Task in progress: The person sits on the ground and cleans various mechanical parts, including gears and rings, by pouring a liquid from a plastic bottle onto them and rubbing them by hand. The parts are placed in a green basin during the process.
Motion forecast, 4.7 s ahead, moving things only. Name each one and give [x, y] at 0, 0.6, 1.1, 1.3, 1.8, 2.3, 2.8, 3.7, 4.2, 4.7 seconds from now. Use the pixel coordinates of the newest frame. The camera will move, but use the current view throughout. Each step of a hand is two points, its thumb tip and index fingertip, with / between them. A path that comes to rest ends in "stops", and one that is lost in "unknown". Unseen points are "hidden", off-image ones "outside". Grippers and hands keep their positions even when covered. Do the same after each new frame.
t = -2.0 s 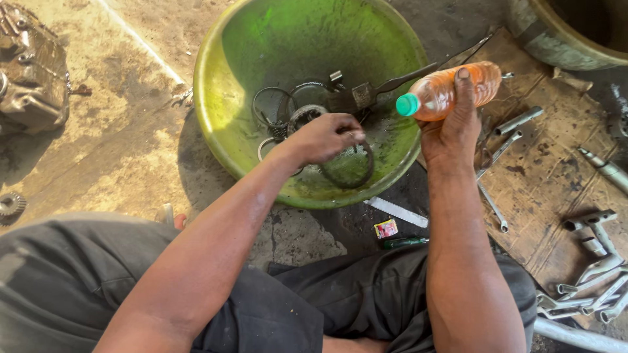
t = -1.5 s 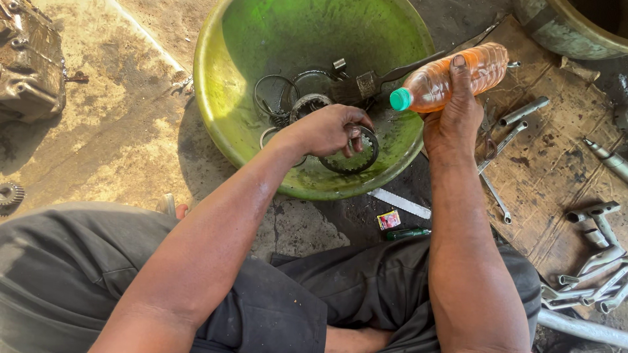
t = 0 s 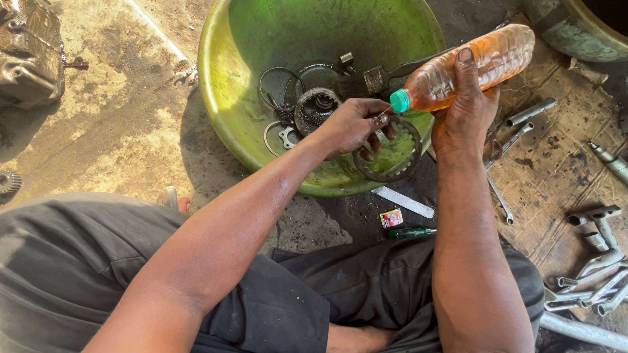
flat metal ring with inner teeth: [387, 148] [367, 144] [371, 129] [371, 139] [364, 146] [360, 144] [361, 152] [367, 140] [366, 139] [371, 134]
left hand: [391, 116]/[396, 117] [374, 117]/[387, 114] [393, 134]/[376, 125] [385, 115]/[387, 121] [381, 129]/[385, 128] [380, 114]/[383, 119] [381, 129]/[389, 126] [361, 122]/[379, 111] [373, 121]/[389, 118] [391, 120]/[381, 124]
right hand: [465, 57]/[470, 55] [471, 56]/[478, 54] [470, 57]/[488, 57] [469, 59]/[480, 54] [469, 59]/[483, 56] [467, 59]/[485, 60] [470, 59]/[491, 59] [460, 63]/[482, 67] [458, 64]/[484, 71] [459, 61]/[480, 65]

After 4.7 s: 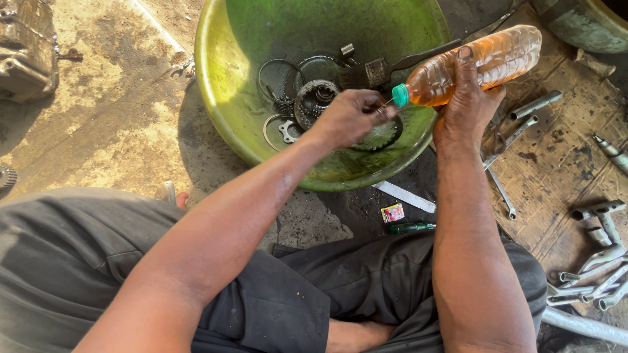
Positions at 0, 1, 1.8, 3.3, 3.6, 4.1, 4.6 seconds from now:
flat metal ring with inner teeth: [373, 127] [363, 132] [356, 136] [365, 133] [365, 133] [357, 135] [368, 132]
left hand: [394, 114]/[384, 117] [385, 110]/[373, 114] [380, 125]/[378, 117] [371, 116]/[387, 106] [381, 119]/[384, 108] [371, 119]/[384, 116] [378, 113]/[386, 107]
right hand: [465, 53]/[486, 58] [466, 55]/[488, 60] [466, 54]/[488, 61] [452, 55]/[477, 58] [454, 54]/[476, 55] stops

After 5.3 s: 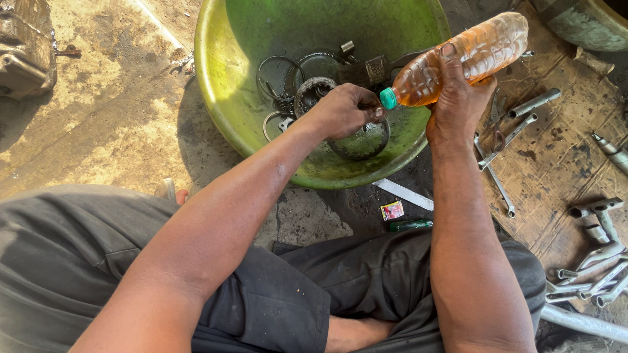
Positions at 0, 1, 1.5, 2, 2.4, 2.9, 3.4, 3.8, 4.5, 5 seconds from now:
left hand: [384, 116]/[382, 112] [387, 112]/[384, 109] [361, 102]/[381, 103] [382, 120]/[375, 114] [377, 110]/[391, 91] [388, 127]/[378, 115] [378, 103]/[376, 102] [380, 118]/[386, 104] [366, 102]/[381, 102] [383, 125]/[382, 120]

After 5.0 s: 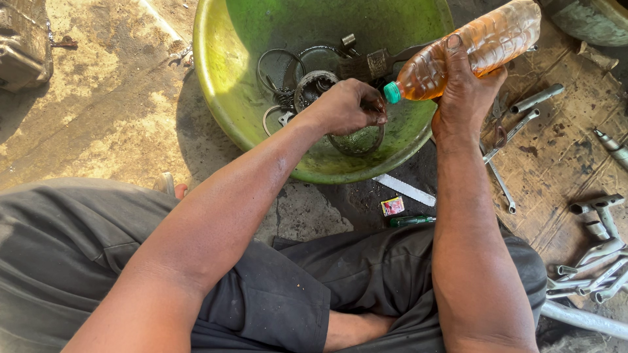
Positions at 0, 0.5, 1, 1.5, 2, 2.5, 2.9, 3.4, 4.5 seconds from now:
plastic bottle of orange liquid with green cap: [465, 51] [468, 50] [473, 49] [472, 49] [475, 50] [479, 48] [483, 47] [504, 42] [490, 46]
flat metal ring with inner teeth: [355, 127] [367, 129] [363, 121] [358, 110] [354, 94] [357, 81] [361, 74] [382, 130] [372, 86]
left hand: [387, 120]/[385, 115] [390, 109]/[389, 109] [388, 104]/[390, 104] [376, 76]/[379, 82] [364, 52]/[370, 60] [355, 35]/[359, 54] [342, 34]/[352, 55] [381, 85]/[385, 109] [348, 64]/[372, 51]
right hand: [452, 46]/[492, 49] [456, 46]/[495, 46] [457, 46]/[500, 47] [457, 45]/[500, 47] [459, 45]/[503, 46] [464, 44]/[505, 45] [469, 41]/[512, 45] [481, 37]/[544, 48] [464, 40]/[530, 41]

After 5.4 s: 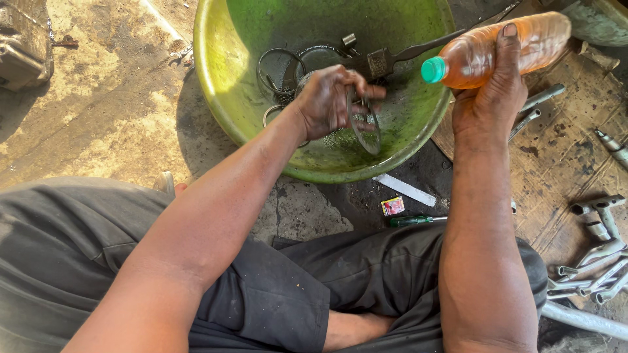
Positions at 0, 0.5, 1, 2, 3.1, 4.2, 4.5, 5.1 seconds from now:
plastic bottle of orange liquid with green cap: [500, 50] [506, 44] [506, 42] [513, 43] [502, 56] [497, 63] stops
flat metal ring with inner teeth: [364, 120] [372, 122] [378, 130] [361, 103] [394, 80] hidden hidden hidden
left hand: [353, 88]/[356, 91] [374, 96]/[385, 92] [374, 86]/[393, 100] [361, 59]/[380, 69] [401, 68]/[415, 63] [9, 87]/outside [160, 88]/[132, 92] [318, 114]/[318, 117]
right hand: [512, 35]/[499, 38] [483, 35]/[541, 52] [477, 38]/[549, 50] [484, 38]/[559, 50] [519, 39]/[502, 43] [538, 49]/[518, 61] [535, 49]/[519, 62] [528, 47]/[510, 52]

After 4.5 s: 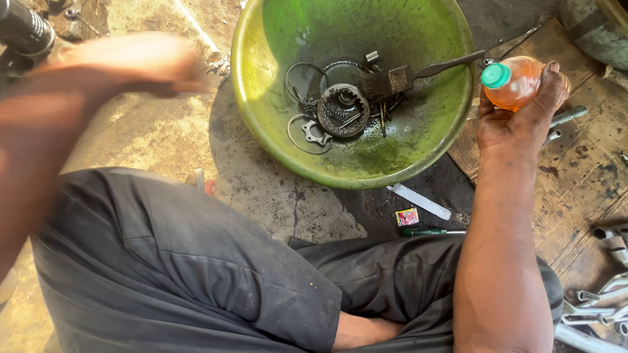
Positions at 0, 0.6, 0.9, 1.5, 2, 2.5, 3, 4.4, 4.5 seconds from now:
plastic bottle of orange liquid with green cap: [518, 83] [514, 82] [517, 82] [511, 80] [499, 80] [493, 79] [492, 77] [503, 66] [505, 65]
flat metal ring with inner teeth: [343, 110] [339, 103] [338, 106] [364, 97] [382, 138] [385, 140] [390, 137] [393, 139] [388, 130]
left hand: [196, 95]/[171, 97] [338, 124]/[338, 127] [325, 114]/[327, 117] [355, 83]/[358, 79] [403, 122]/[391, 124] [405, 116]/[404, 119] [401, 112]/[414, 105] [410, 120]/[420, 116] [409, 121]/[416, 118]
right hand: [558, 68]/[542, 81] [550, 66]/[533, 71] [553, 65]/[535, 73] [544, 62]/[525, 68] [518, 61]/[504, 65] [507, 63]/[496, 65] [502, 62]/[494, 64] [502, 55]/[511, 54] [504, 55]/[513, 54]

